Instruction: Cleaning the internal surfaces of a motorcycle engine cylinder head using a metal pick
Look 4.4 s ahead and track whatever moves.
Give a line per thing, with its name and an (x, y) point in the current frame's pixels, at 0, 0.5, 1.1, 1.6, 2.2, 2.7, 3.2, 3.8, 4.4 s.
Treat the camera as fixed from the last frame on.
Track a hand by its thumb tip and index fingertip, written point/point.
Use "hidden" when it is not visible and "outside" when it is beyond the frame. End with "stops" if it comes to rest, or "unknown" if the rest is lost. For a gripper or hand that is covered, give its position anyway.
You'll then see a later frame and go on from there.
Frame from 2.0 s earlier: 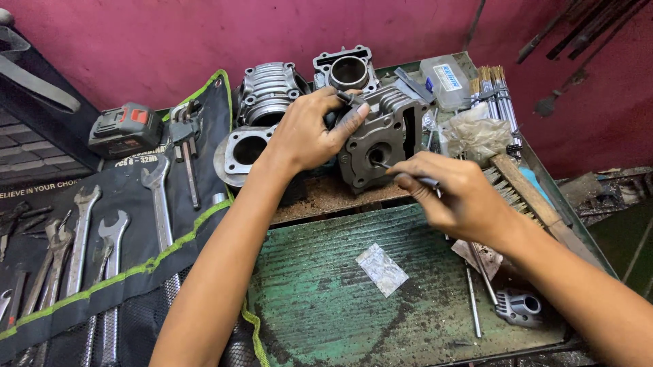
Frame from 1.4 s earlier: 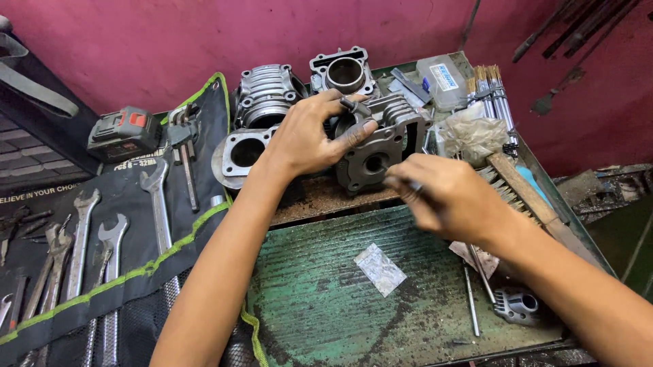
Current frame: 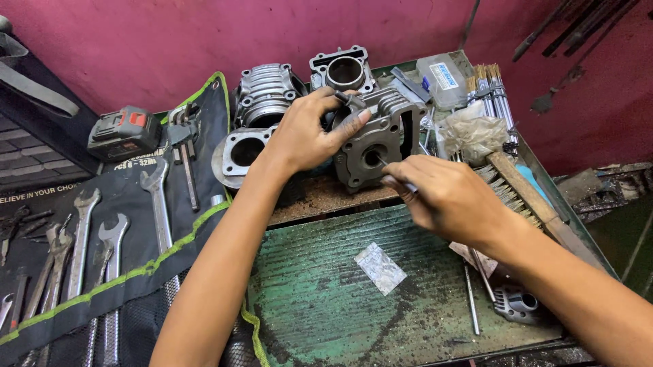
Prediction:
right hand: (398, 184)/(389, 181) (397, 179)/(389, 172) (393, 193)/(384, 185) (393, 189)/(384, 186) (403, 173)/(393, 174) (396, 185)/(391, 181) (396, 180)/(387, 176) (394, 181)/(382, 177) (400, 170)/(392, 169)

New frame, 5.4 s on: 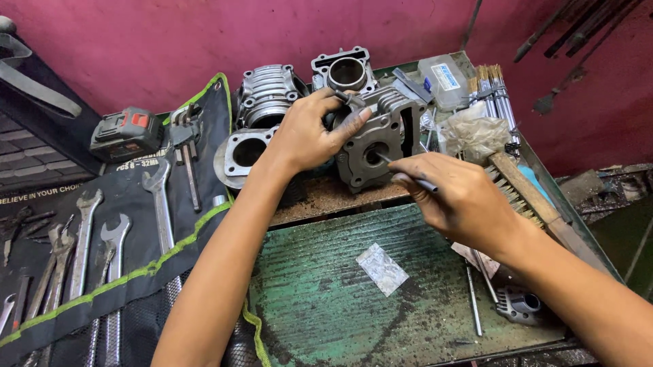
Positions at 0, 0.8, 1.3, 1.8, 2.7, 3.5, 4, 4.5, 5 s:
left hand: (367, 116)/(358, 106) (366, 115)/(358, 104) (365, 112)/(358, 106) (365, 111)/(356, 107) (353, 97)/(354, 103) (365, 133)/(345, 102) (359, 135)/(343, 103) (352, 113)/(338, 104) (358, 109)/(341, 101)
right hand: (399, 177)/(389, 172) (406, 171)/(397, 162) (406, 183)/(392, 170) (406, 182)/(392, 168) (406, 199)/(386, 177) (403, 180)/(393, 165) (409, 185)/(400, 172) (406, 179)/(392, 164) (405, 194)/(386, 171)

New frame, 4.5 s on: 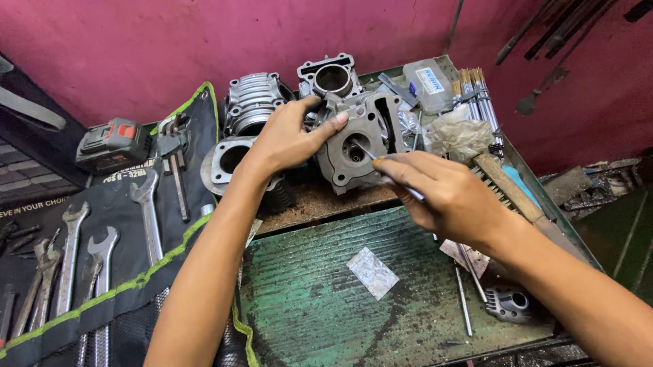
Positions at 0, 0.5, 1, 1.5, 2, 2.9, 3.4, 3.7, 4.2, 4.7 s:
left hand: (338, 119)/(324, 110) (343, 116)/(327, 107) (344, 116)/(328, 107) (343, 115)/(326, 107) (340, 114)/(325, 114) (331, 112)/(321, 104) (326, 99)/(326, 112) (329, 101)/(322, 127) (326, 103)/(321, 129) (325, 105)/(321, 129)
right hand: (391, 184)/(377, 169) (391, 198)/(372, 176) (392, 183)/(377, 169) (389, 189)/(376, 174) (394, 183)/(376, 164) (391, 191)/(371, 173) (386, 185)/(370, 169) (386, 182)/(372, 167) (383, 181)/(365, 167) (380, 183)/(364, 167)

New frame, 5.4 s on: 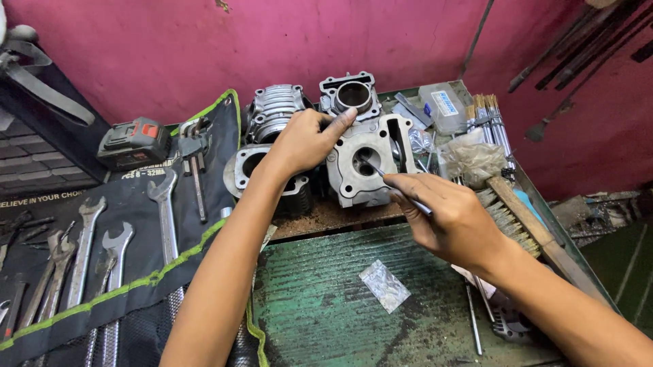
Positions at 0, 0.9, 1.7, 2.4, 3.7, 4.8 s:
slim metal pick: (396, 187) (412, 184) (402, 187) (419, 190) (436, 159) (444, 145)
left hand: (351, 116)/(337, 147) (352, 120)/(341, 145) (349, 119)/(339, 144) (351, 117)/(336, 149) (350, 118)/(336, 148) (347, 111)/(322, 153)
right hand: (397, 194)/(384, 183) (409, 188)/(395, 181) (405, 201)/(390, 188) (417, 190)/(402, 186) (443, 159)/(429, 154) (444, 152)/(433, 140)

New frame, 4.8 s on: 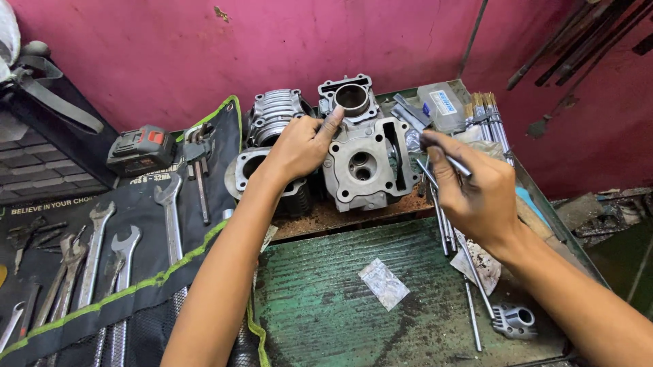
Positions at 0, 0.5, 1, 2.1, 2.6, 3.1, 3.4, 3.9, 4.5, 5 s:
grey metal cylinder head: (365, 163) (366, 165) (365, 175) (360, 176) (358, 180) (359, 178) (357, 180) (355, 182) (356, 180) (366, 174)
slim metal pick: (433, 142) (435, 139) (405, 155) (414, 145) (412, 150) (405, 147) (404, 150) (410, 144) (412, 146) (407, 155)
left hand: (340, 112)/(318, 154) (333, 107)/(319, 157) (332, 104)/(333, 156) (332, 105)/(327, 159) (337, 108)/(327, 158) (331, 107)/(326, 154) (334, 107)/(332, 153) (337, 106)/(336, 153) (336, 107)/(334, 155) (336, 103)/(328, 159)
right hand: (433, 148)/(422, 136) (436, 142)/(425, 136) (409, 161)/(393, 146) (415, 147)/(404, 139) (421, 146)/(408, 143) (417, 150)/(402, 140) (416, 153)/(403, 146) (422, 146)/(406, 138) (419, 146)/(408, 138) (419, 156)/(407, 147)

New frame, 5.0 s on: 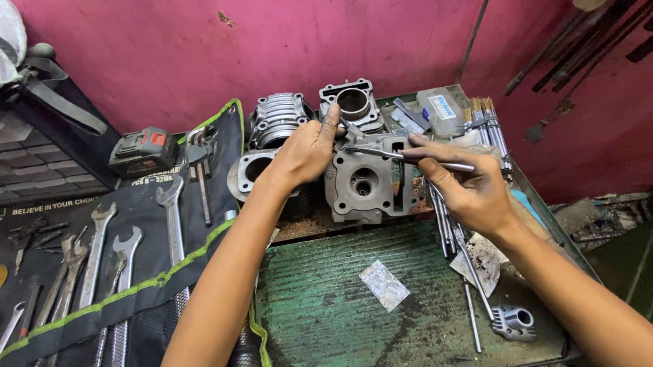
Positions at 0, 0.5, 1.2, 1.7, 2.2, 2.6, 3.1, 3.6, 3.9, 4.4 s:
grey metal cylinder head: (368, 176) (375, 172) (374, 174) (375, 173) (376, 169) (378, 167) (378, 164) (378, 167) (377, 162) (377, 159)
slim metal pick: (409, 158) (406, 154) (407, 158) (403, 161) (427, 164) (415, 155) (426, 149) (394, 180) (398, 178) (417, 177)
right hand: (421, 159)/(409, 150) (417, 158)/(404, 149) (416, 161)/(402, 151) (409, 165)/(398, 152) (421, 163)/(406, 152) (419, 161)/(407, 150) (430, 152)/(417, 142) (400, 189)/(384, 178) (401, 187)/(387, 176) (420, 178)/(403, 171)

